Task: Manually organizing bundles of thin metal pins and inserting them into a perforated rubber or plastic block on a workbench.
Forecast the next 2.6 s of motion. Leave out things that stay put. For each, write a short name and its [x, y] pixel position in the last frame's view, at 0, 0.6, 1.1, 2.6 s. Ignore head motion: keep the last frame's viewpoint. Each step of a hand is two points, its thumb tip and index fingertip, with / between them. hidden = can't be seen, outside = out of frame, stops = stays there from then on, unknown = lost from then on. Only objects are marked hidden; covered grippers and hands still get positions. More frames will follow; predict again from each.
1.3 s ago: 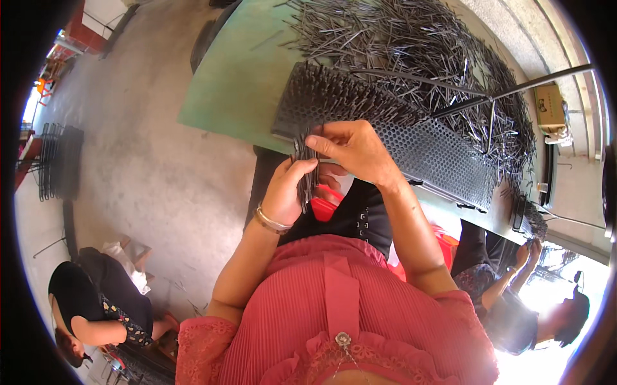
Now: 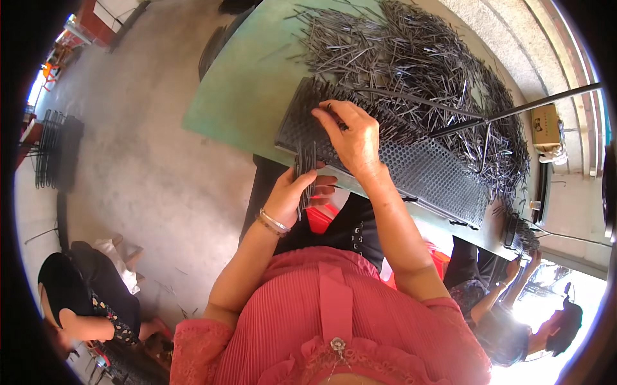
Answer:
bundle of thin dark metal pins: [306, 173] [307, 172] [313, 177] [327, 178]
left hand: [313, 171]/[321, 166] [314, 172]/[323, 167] [323, 170]/[333, 167] [339, 180]/[349, 187]
right hand: [321, 113]/[326, 106] [323, 112]/[327, 103] [336, 145]/[333, 143] [351, 155]/[353, 150]

